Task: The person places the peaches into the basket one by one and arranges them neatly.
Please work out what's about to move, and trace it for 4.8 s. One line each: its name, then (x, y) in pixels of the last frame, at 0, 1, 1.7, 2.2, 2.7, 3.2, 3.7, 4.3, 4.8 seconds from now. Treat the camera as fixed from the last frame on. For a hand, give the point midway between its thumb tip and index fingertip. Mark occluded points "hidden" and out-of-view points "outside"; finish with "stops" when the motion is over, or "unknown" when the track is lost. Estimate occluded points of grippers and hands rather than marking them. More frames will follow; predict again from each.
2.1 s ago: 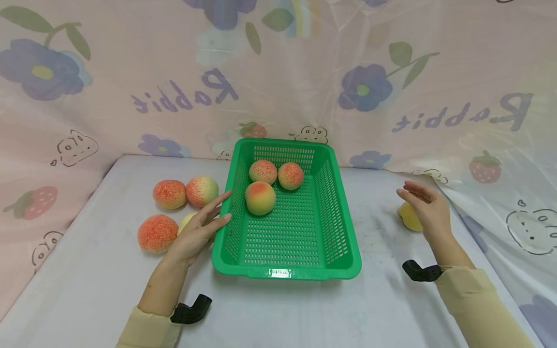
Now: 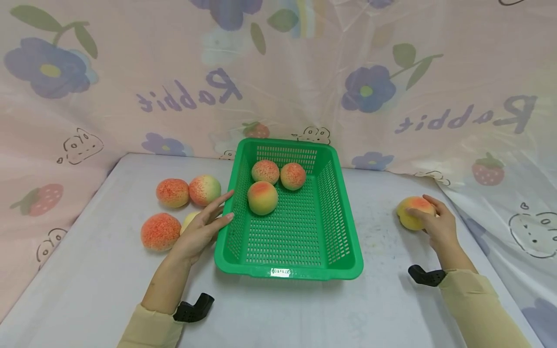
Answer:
yellow peach with red blush: (415, 213) (396, 200) (378, 182) (358, 170) (327, 167) (311, 174) (300, 185) (293, 194) (292, 199)
right hand: (420, 200) (400, 188) (382, 171) (360, 158) (330, 156) (310, 163) (299, 176) (292, 185) (291, 191)

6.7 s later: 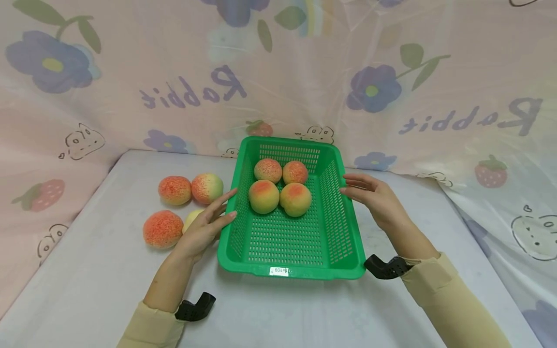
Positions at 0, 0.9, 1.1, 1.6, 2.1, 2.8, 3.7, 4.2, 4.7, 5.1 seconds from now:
pale peach with pink speckles: (193, 220) (193, 220) (193, 220) (193, 220) (193, 220) (193, 220) (193, 220) (207, 226) (207, 227) (201, 223)
left hand: (237, 202) (238, 202) (237, 202) (237, 202) (237, 201) (237, 203) (216, 209) (212, 216) (212, 223) (205, 219)
right hand: (346, 183) (349, 201) (349, 202) (348, 207) stops

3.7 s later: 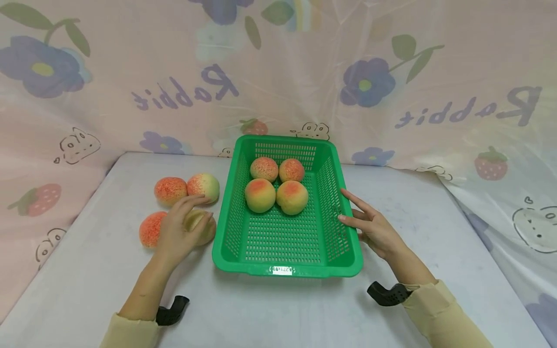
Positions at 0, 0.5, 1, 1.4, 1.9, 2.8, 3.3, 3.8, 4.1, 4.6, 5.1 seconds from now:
pale peach with pink speckles: (200, 227) (200, 227) (201, 228) (194, 224) (189, 218) (189, 205) (203, 192) (228, 192) (245, 192) (267, 189) (285, 195)
red-orange speckled peach: (155, 230) (155, 230) (155, 230) (145, 234) (144, 240) stops
left hand: (210, 209) (207, 217) (208, 223) (200, 220) (194, 210) (187, 196) (208, 182) (235, 181) (252, 182) (275, 183) (295, 192)

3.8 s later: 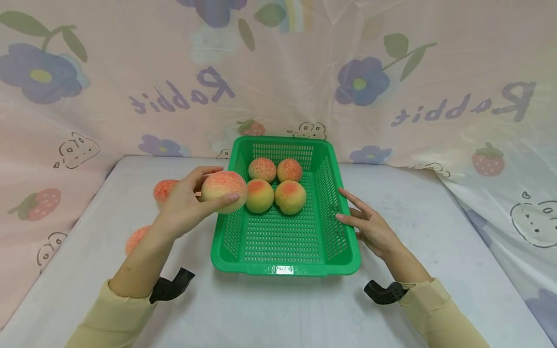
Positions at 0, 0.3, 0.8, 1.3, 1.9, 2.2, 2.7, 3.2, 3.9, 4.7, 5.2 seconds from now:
pale peach with pink speckles: (224, 192) (241, 193) (263, 189) (282, 195) (290, 205) (291, 218) (299, 221) (308, 224) stops
left hand: (232, 182) (249, 183) (271, 183) (292, 191) (300, 202) (301, 218) (310, 222) (319, 224) (311, 200) (281, 168) (241, 166)

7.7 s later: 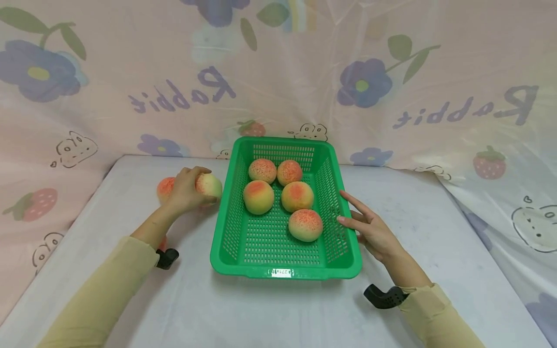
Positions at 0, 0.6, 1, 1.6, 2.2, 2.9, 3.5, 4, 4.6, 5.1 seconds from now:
pale green and pink peach: (207, 189) (200, 175) (206, 170) (237, 184) (261, 200) (273, 209) (277, 218) (274, 227) stops
left hand: (213, 186) (207, 170) (214, 163) (242, 182) (269, 201) (282, 212) (286, 221) (287, 216) (289, 204) (277, 190)

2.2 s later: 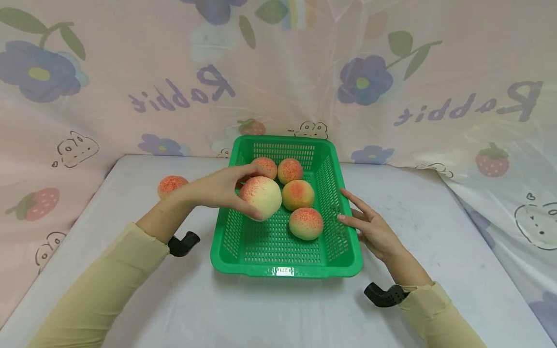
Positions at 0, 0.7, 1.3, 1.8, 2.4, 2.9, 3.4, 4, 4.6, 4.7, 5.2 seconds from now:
pale green and pink peach: (260, 198) (272, 208) (277, 217) (274, 225) stops
left hand: (269, 199) (282, 211) (286, 219) (287, 214) (289, 202) (277, 188) (250, 177) (209, 164) (191, 167) (187, 168) (183, 180)

